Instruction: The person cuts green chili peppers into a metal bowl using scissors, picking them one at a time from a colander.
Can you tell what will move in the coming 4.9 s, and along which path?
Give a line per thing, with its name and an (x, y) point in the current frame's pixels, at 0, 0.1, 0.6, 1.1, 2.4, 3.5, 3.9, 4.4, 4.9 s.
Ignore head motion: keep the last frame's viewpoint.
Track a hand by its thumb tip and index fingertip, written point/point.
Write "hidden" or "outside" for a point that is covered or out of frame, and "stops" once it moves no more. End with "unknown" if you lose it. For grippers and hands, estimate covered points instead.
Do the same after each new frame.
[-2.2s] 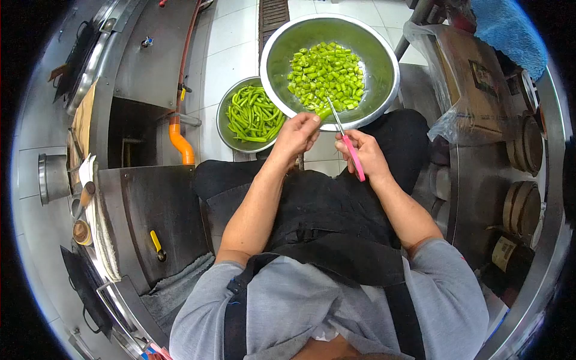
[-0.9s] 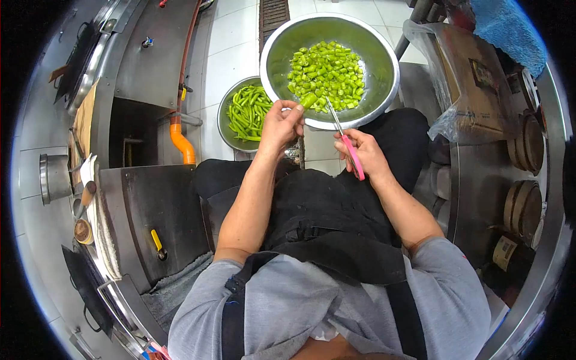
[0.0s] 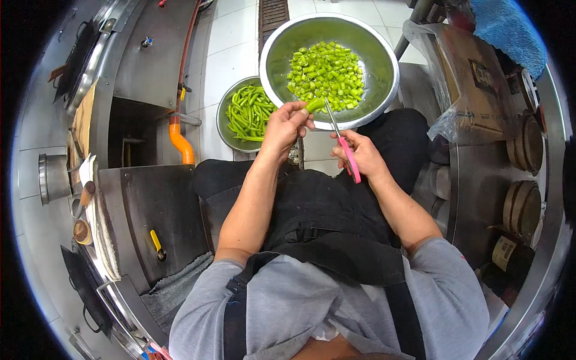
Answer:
pink-handled scissors: (342, 141) (342, 142) (344, 141) (341, 142) (359, 132) (382, 98) (389, 110) (352, 143) (354, 129)
green chili pepper: (314, 105) (319, 107) (325, 112) (315, 106) hidden hidden hidden hidden hidden
green chili pepper: hidden hidden hidden hidden hidden hidden (259, 130) (292, 107) (317, 126)
left hand: (307, 111)/(307, 105) (311, 111)/(312, 108) (321, 115)/(319, 112) (310, 107)/(307, 104) (233, 90)/(229, 82) (243, 126)/(245, 129) (249, 118)/(249, 119) (286, 141)/(285, 136) (309, 155)/(307, 151)
right hand: (332, 149)/(332, 138) (331, 152)/(330, 138) (334, 148)/(335, 141) (331, 150)/(331, 139) (350, 135)/(348, 124) (371, 101)/(386, 97) (378, 117)/(382, 102) (340, 155)/(343, 136) (344, 139)/(344, 129)

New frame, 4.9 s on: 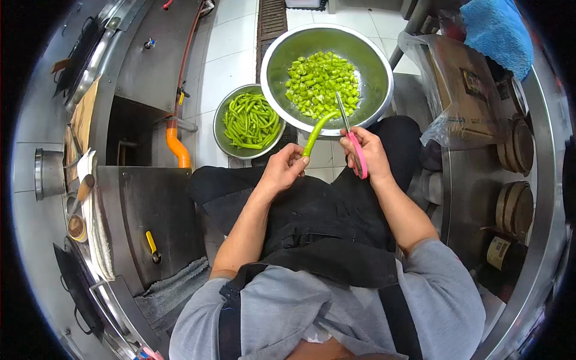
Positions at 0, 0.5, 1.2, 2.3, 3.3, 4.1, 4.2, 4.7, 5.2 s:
pink-handled scissors: (351, 135) (349, 139) (345, 140) (340, 142) (337, 146) (337, 146) (339, 145) (337, 145) (340, 142)
green chili pepper: (316, 131) (320, 131) (306, 119) (319, 126) (312, 114) (315, 119) (323, 123) (315, 111) (319, 112)
left hand: (307, 159)/(305, 156) (311, 154)/(308, 148) (300, 140)/(298, 136) (310, 136)/(310, 130) (310, 122)/(305, 116) (314, 124)/(312, 115) (319, 128)/(319, 121) (310, 114)/(308, 111) (316, 115)/(314, 114)
right hand: (342, 144)/(341, 135) (339, 147)/(339, 137) (336, 148)/(336, 140) (332, 151)/(331, 139) (328, 157)/(328, 145) (328, 157)/(327, 141) (331, 154)/(329, 138) (327, 156)/(327, 143) (331, 151)/(332, 141)

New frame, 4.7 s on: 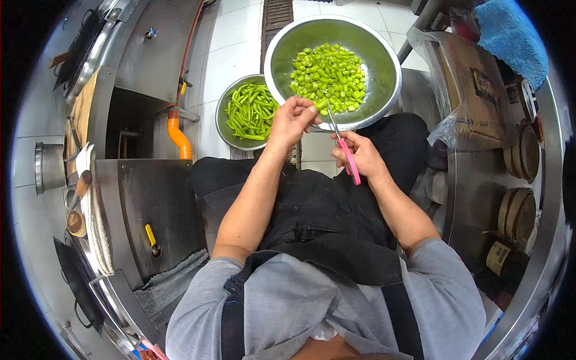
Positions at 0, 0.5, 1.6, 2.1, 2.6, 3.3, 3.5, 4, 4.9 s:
pink-handled scissors: (341, 141) (345, 138) (345, 137) (353, 131) (395, 104) (391, 94) (390, 94) (394, 114) (353, 131)
green chili pepper: (320, 105) (324, 106) (331, 110) hidden hidden hidden hidden hidden hidden
green chili pepper: hidden hidden hidden hidden hidden hidden hidden (237, 104) (308, 118)
left hand: (315, 108)/(312, 105) (321, 109)/(319, 108) (330, 111)/(327, 108) (293, 80)/(291, 72) (231, 103)/(229, 103) (260, 134)/(257, 136) (252, 134)/(249, 136) (227, 118)/(228, 116) (283, 130)/(285, 123)
right hand: (331, 152)/(331, 139) (335, 147)/(336, 136) (335, 147)/(336, 137) (341, 138)/(343, 129) (387, 107)/(390, 95) (382, 93)/(397, 90) (384, 99)/(392, 89) (381, 118)/(389, 102) (342, 140)/(342, 131)

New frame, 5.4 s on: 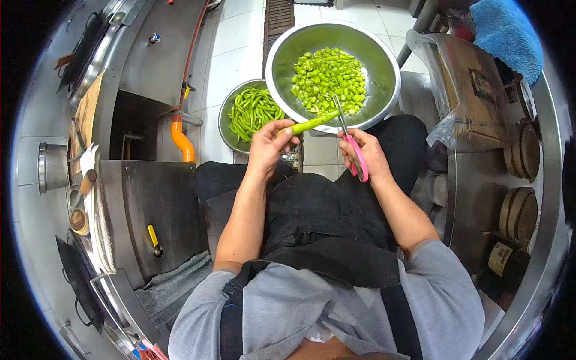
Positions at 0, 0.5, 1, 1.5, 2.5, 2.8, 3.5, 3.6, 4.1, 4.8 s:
green chili pepper: (312, 123) (306, 118) (306, 116) (317, 121) (317, 116) (318, 115) (307, 109) (310, 107) (326, 117) (318, 112)
left hand: (291, 130)/(293, 124) (290, 122)/(291, 117) (293, 120)/(294, 116) (307, 124)/(308, 120) (314, 119)/(313, 114) (316, 118)/(313, 112) (309, 116)/(306, 110) (309, 116)/(306, 108) (320, 123)/(319, 116) (316, 119)/(311, 112)

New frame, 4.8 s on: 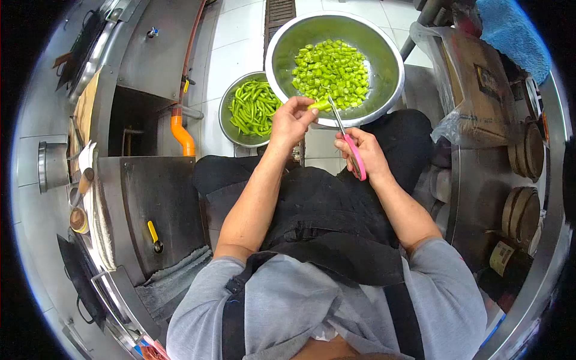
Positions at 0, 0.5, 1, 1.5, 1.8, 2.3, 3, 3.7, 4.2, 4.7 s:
pink-handled scissors: (347, 137) (346, 137) (343, 137) (345, 138) (345, 136) (343, 139) (345, 137) (370, 112) (379, 76) (379, 80)
green chili pepper: (320, 105) (331, 113) (319, 103) (329, 110) (321, 105) (328, 111) (325, 104) hidden hidden hidden
left hand: (317, 112)/(312, 105) (327, 117)/(323, 109) (314, 109)/(310, 103) (329, 117)/(323, 110) (320, 109)/(315, 104) (328, 117)/(324, 111) (321, 106)/(319, 101) (311, 139)/(311, 136) (338, 153)/(337, 132) (360, 185)/(367, 170)
right hand: (337, 144)/(336, 139) (334, 145)/(335, 136) (332, 146)/(333, 138) (334, 145)/(335, 138) (334, 144)/(334, 138) (331, 149)/(331, 137) (335, 143)/(336, 140) (353, 114)/(363, 98) (362, 78)/(373, 69) (362, 72)/(368, 66)

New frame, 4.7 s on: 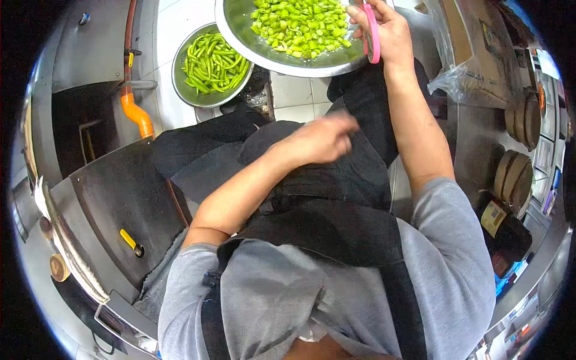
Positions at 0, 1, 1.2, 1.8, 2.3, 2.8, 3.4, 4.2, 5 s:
pink-handled scissors: (370, 20) (370, 11) (375, 4) outside (371, 2) (337, 45) (344, 51) (335, 56) (339, 55)
green chili pepper: hidden hidden hidden hidden hidden (196, 55) (309, 14) (294, 14) (293, 23)
left hand: (349, 146)/(356, 128) (195, 70)/(193, 70) (203, 57)/(198, 52) (214, 56)/(209, 49) (211, 67)/(205, 65) (188, 40)/(193, 41) (312, 24)/(307, 20) (302, 19)/(302, 27) (299, 30)/(292, 25)
right hand: (349, 10)/(355, 2) (355, 8)/(359, 2) (365, 2)/outside outside (361, 0)/outside (326, 61)/(317, 37) (336, 61)/(325, 48) (325, 67)/(319, 56) (327, 61)/(327, 65)

